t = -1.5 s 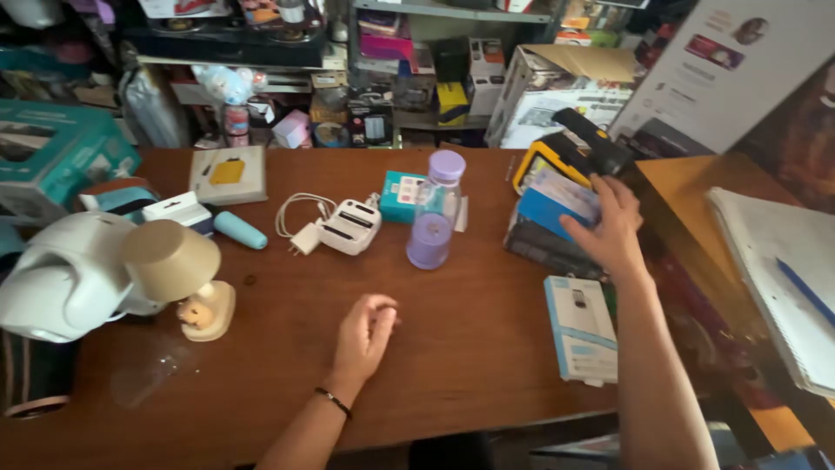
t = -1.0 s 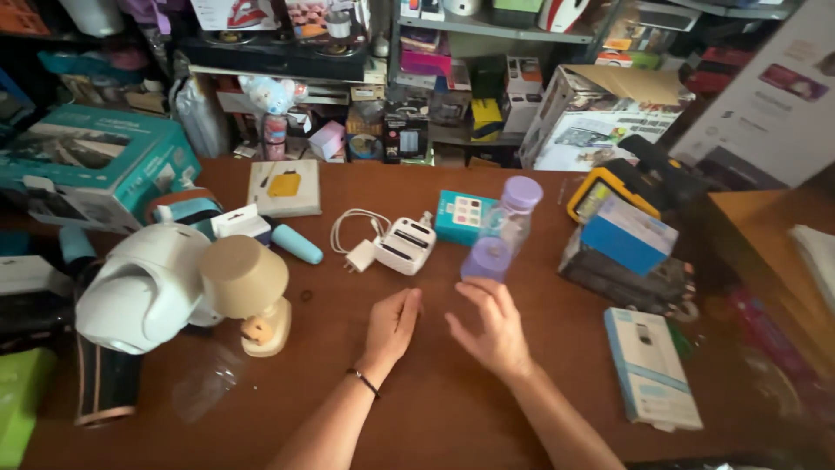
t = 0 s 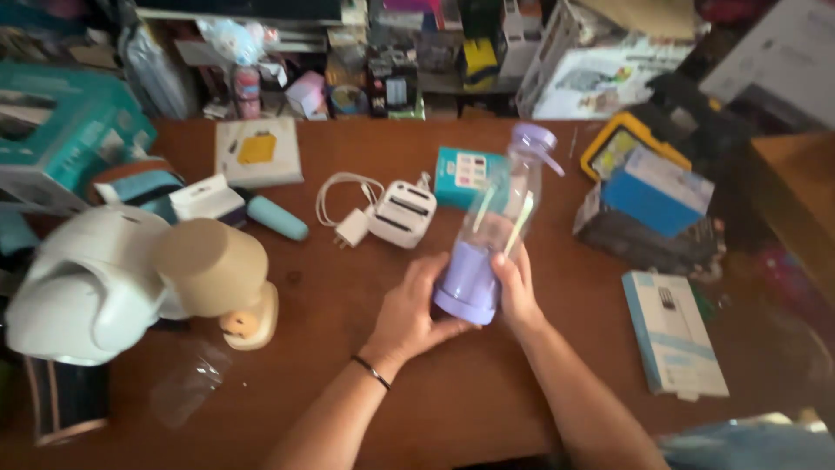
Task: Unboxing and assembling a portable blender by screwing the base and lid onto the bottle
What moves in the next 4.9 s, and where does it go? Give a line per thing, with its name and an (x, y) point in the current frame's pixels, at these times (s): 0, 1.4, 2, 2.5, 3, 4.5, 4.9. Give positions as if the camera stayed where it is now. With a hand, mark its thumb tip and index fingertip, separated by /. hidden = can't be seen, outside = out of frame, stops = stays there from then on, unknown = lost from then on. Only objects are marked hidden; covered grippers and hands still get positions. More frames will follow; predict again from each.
clear blender bottle with purple base: (491, 235) (477, 252) (483, 236) (503, 249) (503, 252) (502, 241) (488, 248)
round purple lid: (532, 138) (483, 188) (498, 150) (545, 144) (548, 148) (524, 145) (503, 175)
left hand: (475, 325)/(446, 255) (460, 305)/(444, 257) (457, 322)/(464, 268) (459, 329)/(482, 304) (462, 330)/(484, 307) (486, 336)/(468, 259) (469, 312)/(461, 254)
right hand: (491, 248)/(488, 208) (510, 232)/(453, 245) (506, 230)/(463, 227) (521, 291)/(491, 206) (522, 302)/(483, 214) (544, 260)/(472, 212) (521, 234)/(462, 221)

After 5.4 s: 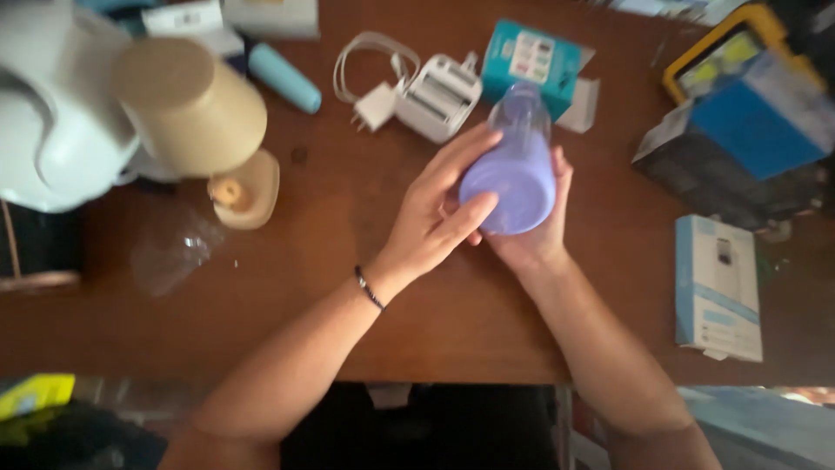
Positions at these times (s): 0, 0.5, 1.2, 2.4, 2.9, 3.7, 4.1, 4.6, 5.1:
clear blender bottle with purple base: (514, 163) (511, 172) (521, 168) (521, 164) (532, 159) (521, 160) stops
round purple lid: (524, 91) (494, 103) (517, 104) (546, 105) (568, 100) hidden hidden hidden hidden
left hand: (493, 199)/(496, 133) (498, 209)/(497, 143) (512, 232)/(505, 149) (485, 208)/(489, 171) (509, 211)/(494, 205) (493, 200)/(480, 213) (485, 193)/(473, 190) (486, 193)/(478, 190) (489, 199)/(484, 197)
right hand: (559, 152)/(490, 143) (539, 155)/(476, 155) (554, 156)/(497, 155) (566, 154)/(511, 145) (578, 152)/(516, 145) (567, 149)/(508, 144) (566, 150)/(508, 146) (563, 149)/(506, 149) (574, 137)/(504, 145)

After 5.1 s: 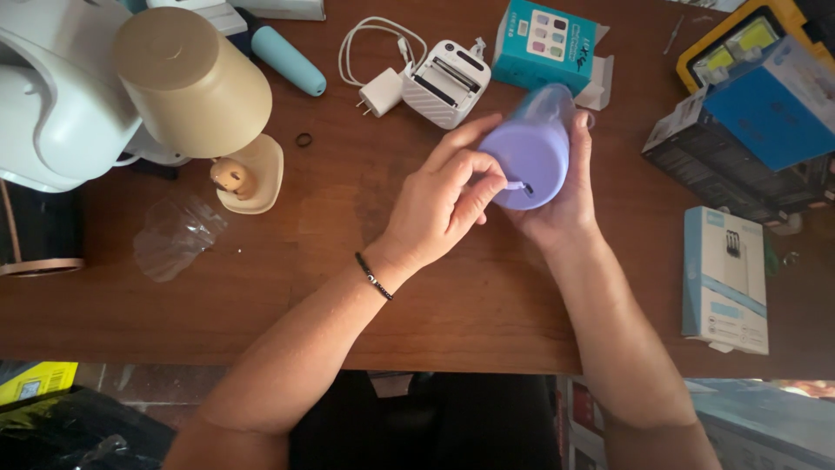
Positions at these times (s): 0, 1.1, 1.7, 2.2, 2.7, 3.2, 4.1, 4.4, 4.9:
clear blender bottle with purple base: (531, 146) (530, 147) (529, 148) (534, 141) (536, 136) (536, 148) (545, 135) (568, 126) (578, 123)
round purple lid: hidden (570, 80) (580, 75) (590, 61) (601, 53) (551, 61) (606, 40) (680, 3) outside
left hand: (498, 180)/(494, 179) (516, 204)/(496, 180) (516, 199)/(476, 151) (516, 209)/(492, 126) (524, 236)/(507, 140) (499, 199)/(519, 140) (482, 202)/(506, 148) (483, 200)/(503, 153) (491, 212)/(500, 177)
right hand: (586, 119)/(513, 128) (578, 121)/(508, 127) (577, 120)/(507, 128) (573, 123)/(513, 127) (553, 134)/(508, 132) (584, 139)/(522, 124) (582, 150)/(527, 131) (578, 148)/(557, 105) (571, 180)/(561, 103)

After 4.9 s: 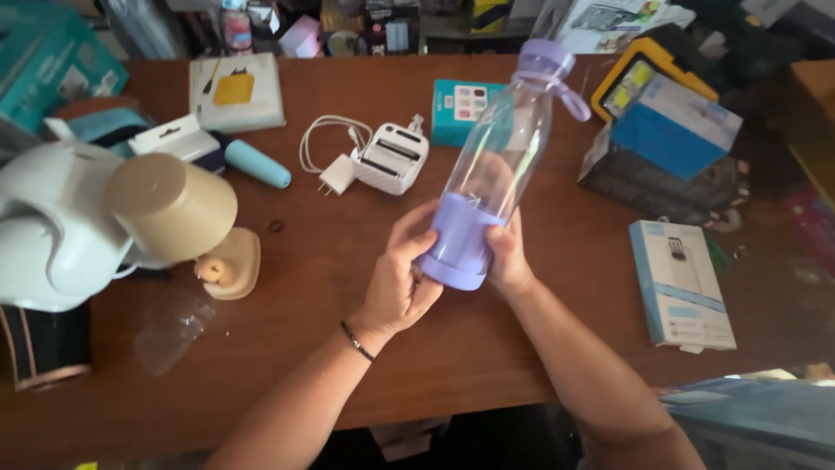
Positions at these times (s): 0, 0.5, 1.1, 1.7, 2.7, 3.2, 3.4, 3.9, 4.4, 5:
clear blender bottle with purple base: (488, 180) (488, 178) (488, 176) (483, 175) (385, 162) (398, 165) (403, 161) (410, 161) stops
round purple lid: (545, 57) (548, 53) (549, 49) (533, 50) (351, 59) (368, 72) (377, 56) (389, 34) (402, 23) (406, 23)
left hand: (437, 264)/(435, 234) (436, 265)/(432, 239) (438, 266)/(432, 241) (438, 264)/(434, 230) (386, 195)/(385, 171) (394, 199)/(392, 172) (402, 207)/(392, 164) (411, 229)/(393, 164) (407, 247)/(387, 165) (407, 256)/(393, 164)
right hand: (486, 229)/(474, 165) (492, 231)/(473, 160) (491, 236)/(451, 179) (500, 208)/(464, 158) (403, 270)/(409, 190) (417, 256)/(419, 189) (415, 263)/(417, 193) (419, 283)/(420, 217) (408, 291)/(407, 245) (409, 296)/(406, 250)

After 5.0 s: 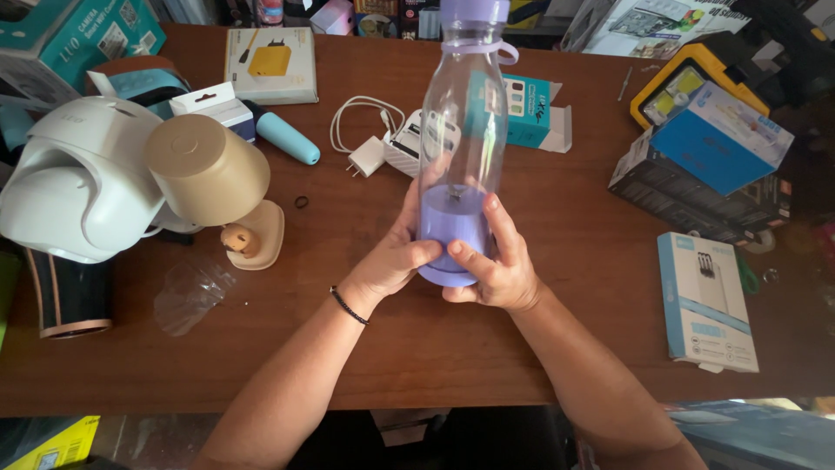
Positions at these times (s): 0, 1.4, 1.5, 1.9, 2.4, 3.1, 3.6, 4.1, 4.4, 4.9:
clear blender bottle with purple base: (461, 157) (454, 159) (454, 159) (507, 208) (476, 188) (510, 224) (473, 244) (478, 266) (456, 258) (469, 271)
round purple lid: (474, 10) (464, 18) (464, 18) (611, 191) (583, 168) (619, 209) (574, 211) (583, 255) (540, 235) (574, 264)
left hand: (446, 248)/(438, 155) (437, 255)/(437, 157) (437, 253)/(435, 156) (465, 246)/(463, 182) (431, 195)/(413, 164) (460, 241)/(453, 202) (432, 275)/(414, 234) (424, 288)/(419, 245) (420, 286)/(409, 243) (425, 286)/(417, 241)
right hand: (441, 289)/(444, 243) (439, 298)/(438, 255) (436, 294)/(436, 251) (557, 238)/(601, 162) (555, 155)/(579, 148) (633, 195)/(608, 186) (565, 213)/(576, 205) (567, 288)/(570, 228) (558, 320)/(564, 202) (548, 292)/(551, 240)

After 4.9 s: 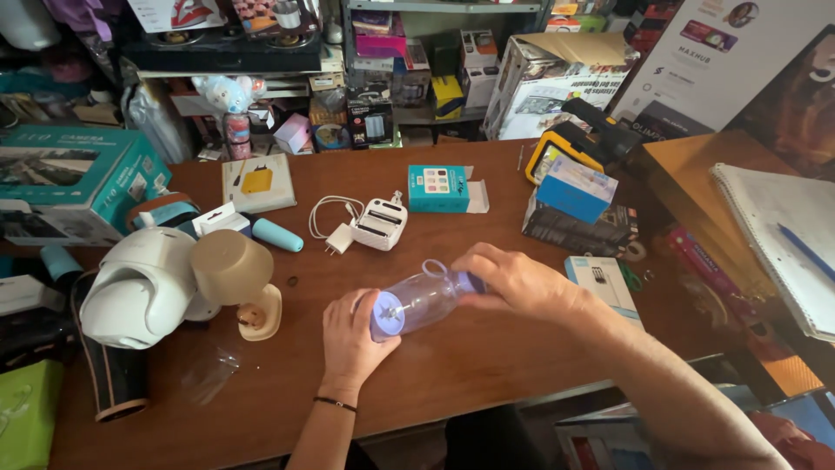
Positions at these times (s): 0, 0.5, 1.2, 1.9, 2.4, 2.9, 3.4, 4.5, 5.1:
clear blender bottle with purple base: (414, 303) (410, 304) (410, 312) (399, 303) (390, 319) (387, 326) (372, 286) (404, 293) (433, 283)
round purple lid: (470, 281) (460, 286) (471, 306) (504, 268) (474, 310) (473, 308) (480, 307) stops
left hand: (389, 326)/(375, 290) (388, 331)/(371, 291) (393, 334)/(376, 294) (384, 328)/(363, 288) (385, 316)/(368, 287) (388, 314)/(367, 288) (418, 339)/(389, 275) (410, 277)/(375, 247) (471, 319)/(438, 267)
right hand: (460, 303)/(455, 269) (461, 335)/(449, 274) (471, 321)/(454, 323) (502, 295)/(480, 270) (470, 329)/(470, 299) (465, 330)/(463, 290) (452, 326)/(430, 298) (490, 300)/(427, 333) (470, 287)/(423, 315)

